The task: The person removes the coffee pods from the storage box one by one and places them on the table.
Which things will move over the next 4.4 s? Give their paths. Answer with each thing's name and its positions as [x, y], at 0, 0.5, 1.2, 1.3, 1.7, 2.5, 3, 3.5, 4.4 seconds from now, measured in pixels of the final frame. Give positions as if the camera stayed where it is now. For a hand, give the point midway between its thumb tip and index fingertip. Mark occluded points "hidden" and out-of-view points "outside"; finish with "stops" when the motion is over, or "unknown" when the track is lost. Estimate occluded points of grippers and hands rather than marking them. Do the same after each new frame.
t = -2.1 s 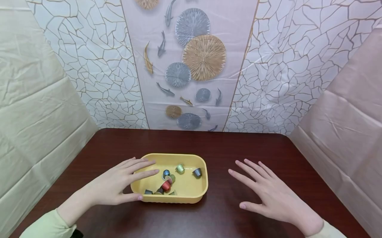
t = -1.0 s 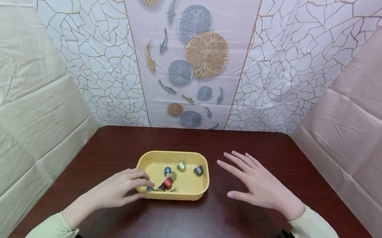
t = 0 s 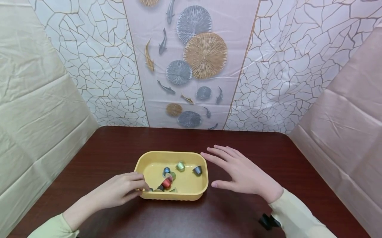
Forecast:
left hand: [149, 190] [150, 190] [149, 190] [149, 190] [149, 192] [152, 181] [149, 174] [146, 174] [149, 175]
right hand: [210, 168] [200, 163] [188, 158] [186, 159] [174, 158] [169, 158] [168, 159] [168, 160] [166, 163]

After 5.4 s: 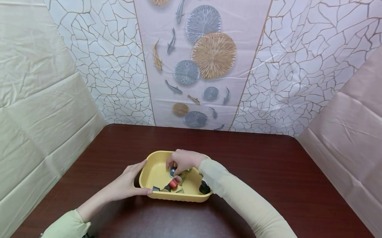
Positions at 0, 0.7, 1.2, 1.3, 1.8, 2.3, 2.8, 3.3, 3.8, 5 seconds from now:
blue coffee pod: [173, 172] [172, 173] [172, 172] [172, 172] [171, 171] [170, 164] [171, 156] [178, 153] [185, 151] [205, 145]
right hand: [175, 171] [176, 174] [176, 174] [176, 174] [175, 173] [174, 166] [172, 157] [179, 155] [185, 150] [206, 145]

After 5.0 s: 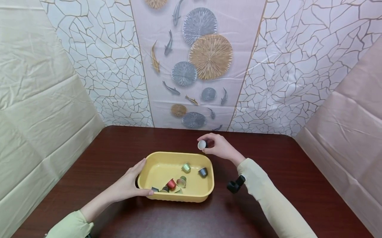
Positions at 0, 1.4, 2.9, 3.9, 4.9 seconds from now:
blue coffee pod: [202, 145] [218, 150] [218, 157] stops
right hand: [204, 145] [220, 149] [220, 156] stops

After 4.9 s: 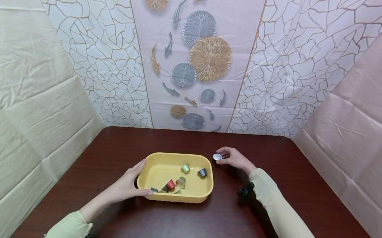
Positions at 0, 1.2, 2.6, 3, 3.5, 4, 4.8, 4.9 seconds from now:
right hand: [220, 156] [220, 149] [203, 158] [202, 164] [200, 169] [200, 172] [204, 177] [205, 177]

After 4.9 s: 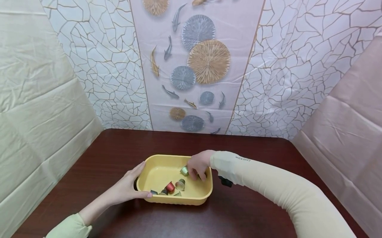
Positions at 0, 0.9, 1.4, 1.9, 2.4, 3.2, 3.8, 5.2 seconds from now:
dark gray-blue coffee pod: [201, 177] [201, 179] [201, 179] [197, 178] [194, 172] [196, 162] [205, 156] [226, 149]
right hand: [204, 179] [207, 179] [208, 178] [204, 180] [199, 177] [198, 166] [205, 158] [227, 148]

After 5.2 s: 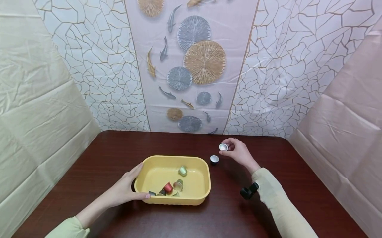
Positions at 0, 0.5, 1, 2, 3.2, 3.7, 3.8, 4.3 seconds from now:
dark gray-blue coffee pod: [223, 148] [225, 152] [226, 156] [227, 160] stops
right hand: [224, 148] [226, 152] [228, 155] [228, 160] [229, 156] [229, 150] [229, 149] [227, 143]

